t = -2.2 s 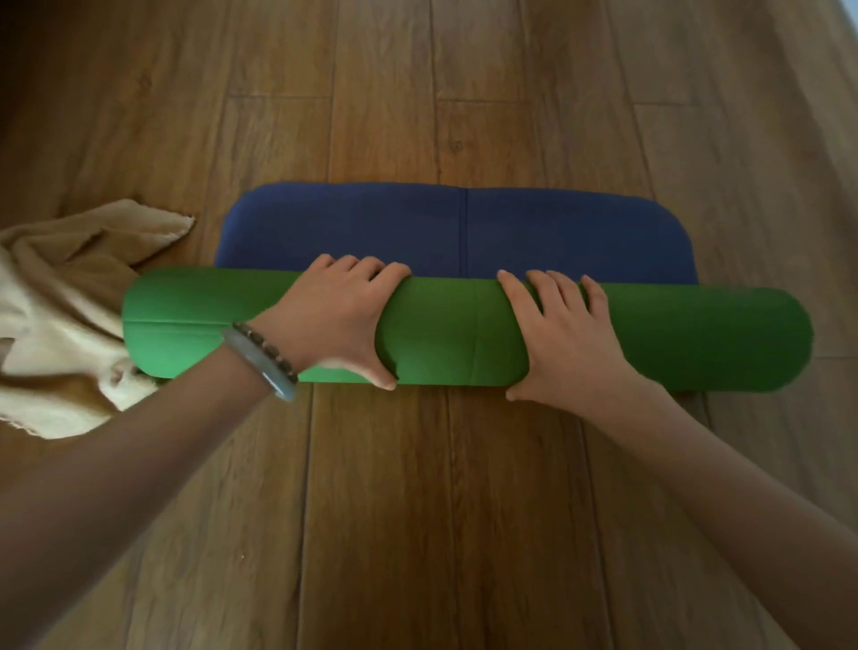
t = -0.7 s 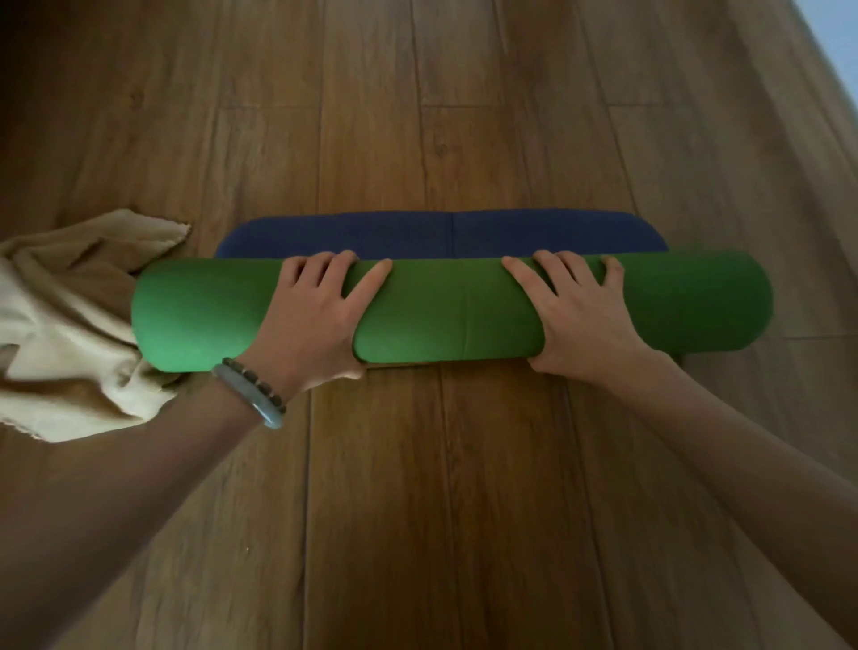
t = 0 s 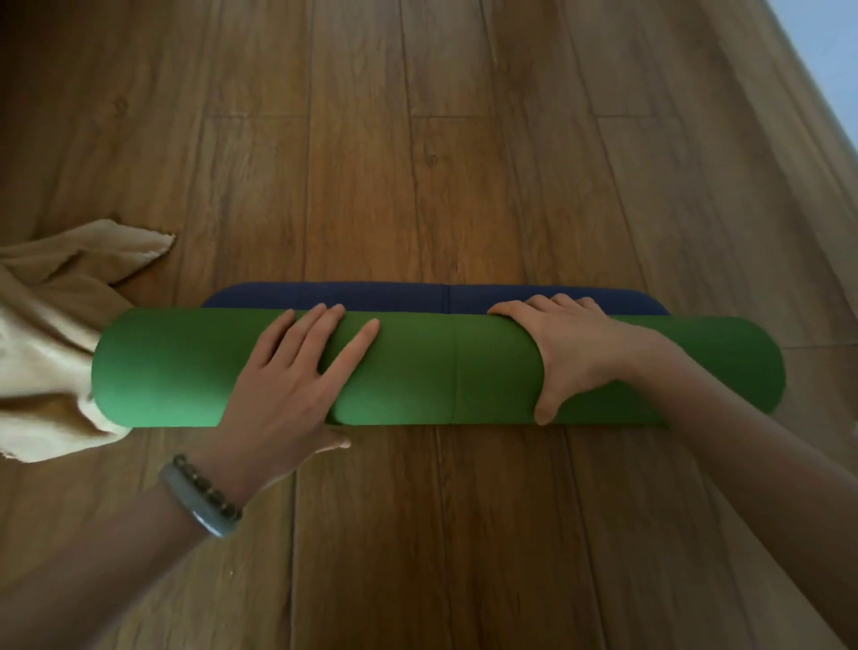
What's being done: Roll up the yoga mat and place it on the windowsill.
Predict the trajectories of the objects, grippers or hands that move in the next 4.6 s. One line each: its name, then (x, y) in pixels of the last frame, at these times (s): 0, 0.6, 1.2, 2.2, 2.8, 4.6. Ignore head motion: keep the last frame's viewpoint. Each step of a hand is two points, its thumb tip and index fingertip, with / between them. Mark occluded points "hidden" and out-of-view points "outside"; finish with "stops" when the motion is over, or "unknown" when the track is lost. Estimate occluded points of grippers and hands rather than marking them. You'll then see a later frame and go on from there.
green and blue yoga mat: (445, 365) (451, 348) (457, 374) (459, 392) (449, 387) hidden
left hand: (341, 463)/(358, 325) (353, 409)/(383, 282) (372, 473)/(386, 324) (386, 521)/(407, 362) (410, 473)/(415, 332) unknown
right hand: (528, 421)/(483, 303) (503, 420)/(491, 306) (513, 426)/(475, 305) (530, 412)/(477, 302) (495, 403)/(486, 393) unknown

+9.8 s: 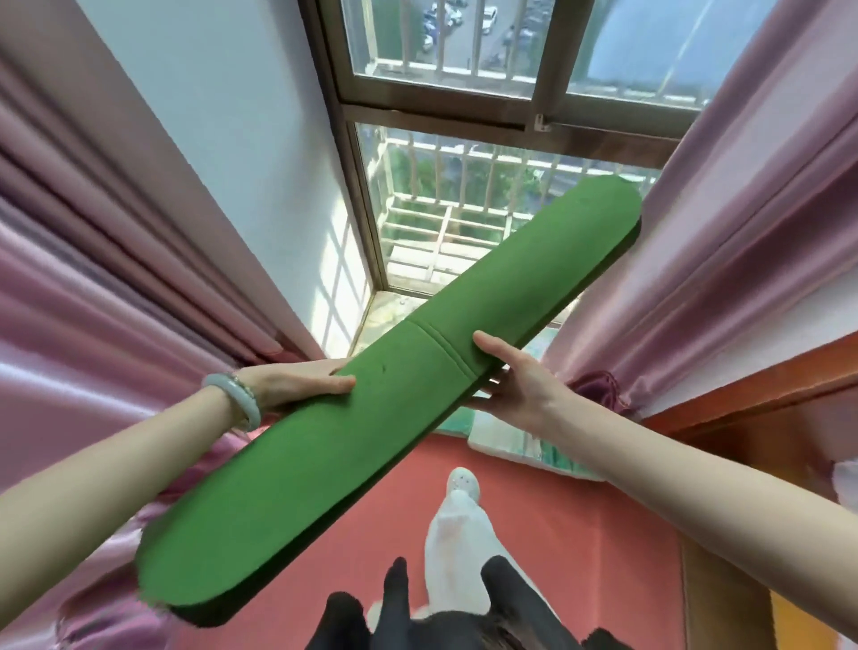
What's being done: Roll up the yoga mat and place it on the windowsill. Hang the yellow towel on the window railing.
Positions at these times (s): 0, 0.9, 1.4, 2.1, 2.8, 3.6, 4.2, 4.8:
green and blue yoga mat: (413, 379) (467, 352) (485, 372) (479, 365) (477, 363) (481, 357) stops
left hand: (363, 404)/(382, 377) (456, 378)/(448, 361) (475, 384)/(471, 372) (466, 391)/(461, 371) (458, 397)/(447, 371) (458, 384)/(446, 358) (475, 249)/(462, 204) (553, 91)/outside
right hand: (469, 342)/(465, 350) (474, 342)/(487, 356) (489, 357)/(514, 377) (483, 369)/(499, 376) (481, 379)/(500, 383) (481, 372)/(498, 366) (510, 250)/(533, 203) (651, 128)/outside

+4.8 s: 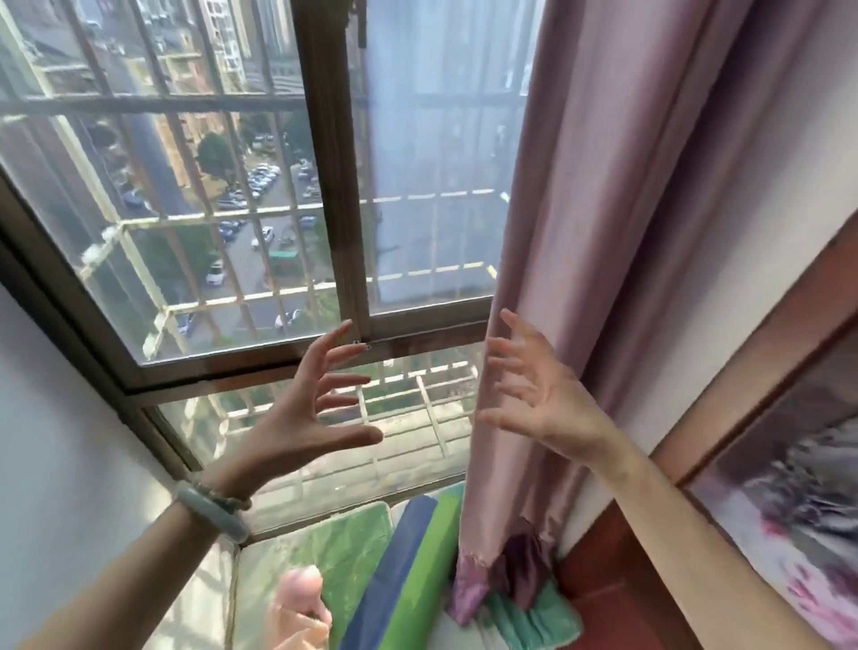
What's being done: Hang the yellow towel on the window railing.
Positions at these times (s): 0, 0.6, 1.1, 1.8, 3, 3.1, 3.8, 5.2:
left hand: (382, 439)/(352, 319) outside/(853, 473) unknown
right hand: (475, 418)/(499, 314) outside unknown

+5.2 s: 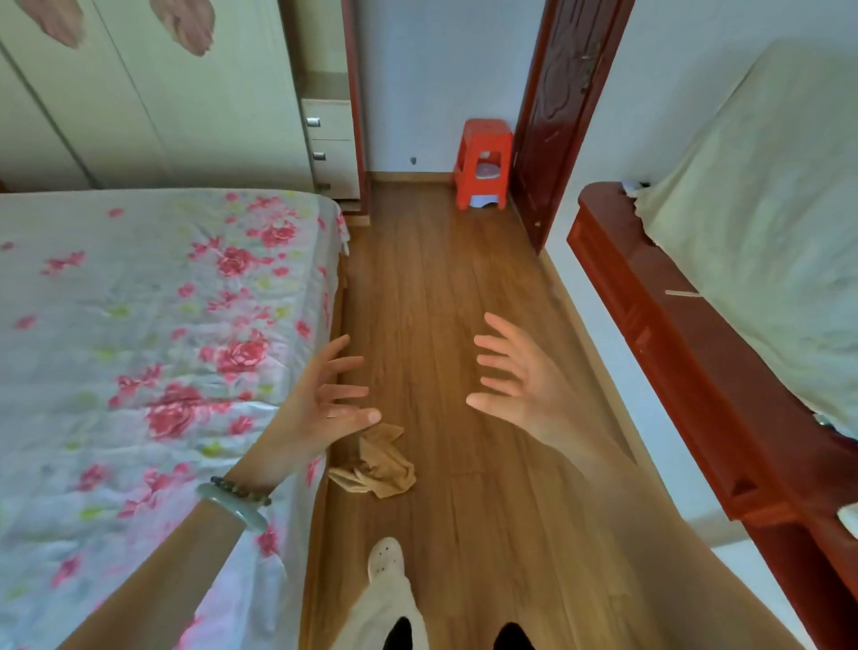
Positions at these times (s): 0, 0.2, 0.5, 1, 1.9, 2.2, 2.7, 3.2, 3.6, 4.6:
yellow towel: (378, 464) (378, 464) (378, 464) (378, 464) (378, 464) (384, 464) (378, 391) (338, 276) (294, 297) outside
left hand: (381, 421)/(354, 335) (377, 319)/(357, 268) (383, 270)/(364, 240) (373, 314)/(359, 295) (372, 434)/(360, 431) (375, 444)/(366, 441) (369, 395)/(364, 391) (320, 293)/(307, 286) (290, 338)/(248, 316) unknown
right hand: (459, 394)/(479, 316) (428, 314)/(443, 254) (423, 281)/(431, 233) (423, 297)/(420, 275) (404, 430)/(400, 422) (401, 432)/(398, 431) (402, 376)/(399, 374) (352, 240)/(349, 237) (262, 238)/(250, 232) unknown

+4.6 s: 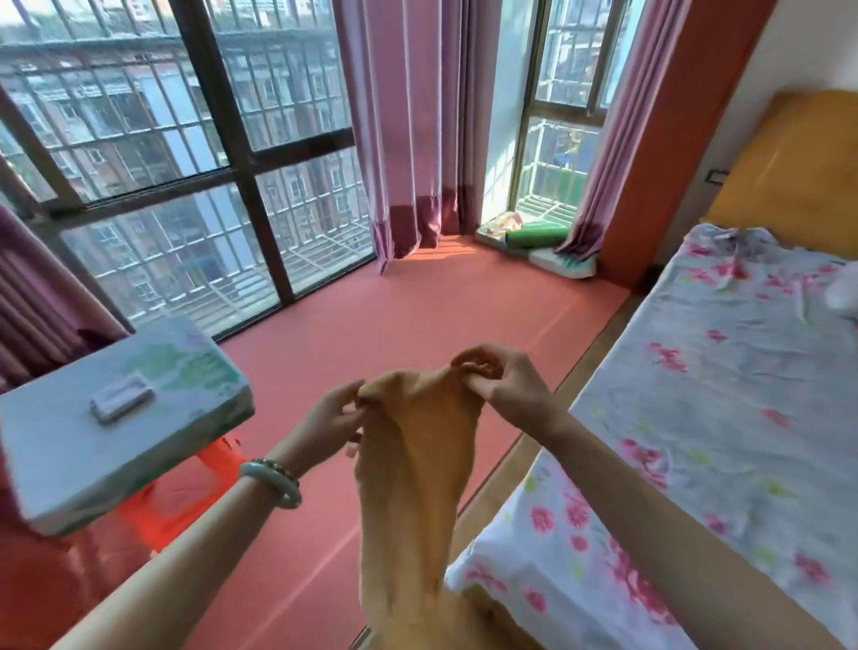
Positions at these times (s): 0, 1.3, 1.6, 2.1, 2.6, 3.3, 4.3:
yellow towel: (416, 503) (268, 251) (227, 233) (219, 188) (187, 150) (146, 126) (161, 122)
left hand: (381, 411)/(377, 411) (229, 197)/(219, 194) (191, 197)/(181, 198) (151, 159)/(143, 163) (101, 115)/(107, 114) (65, 71)/(64, 73) (90, 74)/(88, 71)
right hand: (466, 380)/(450, 365) (285, 212)/(281, 212) (260, 164)/(249, 160) (242, 129)/(234, 126) (199, 94)/(198, 90) (158, 65)/(157, 60) (170, 61)/(169, 59)

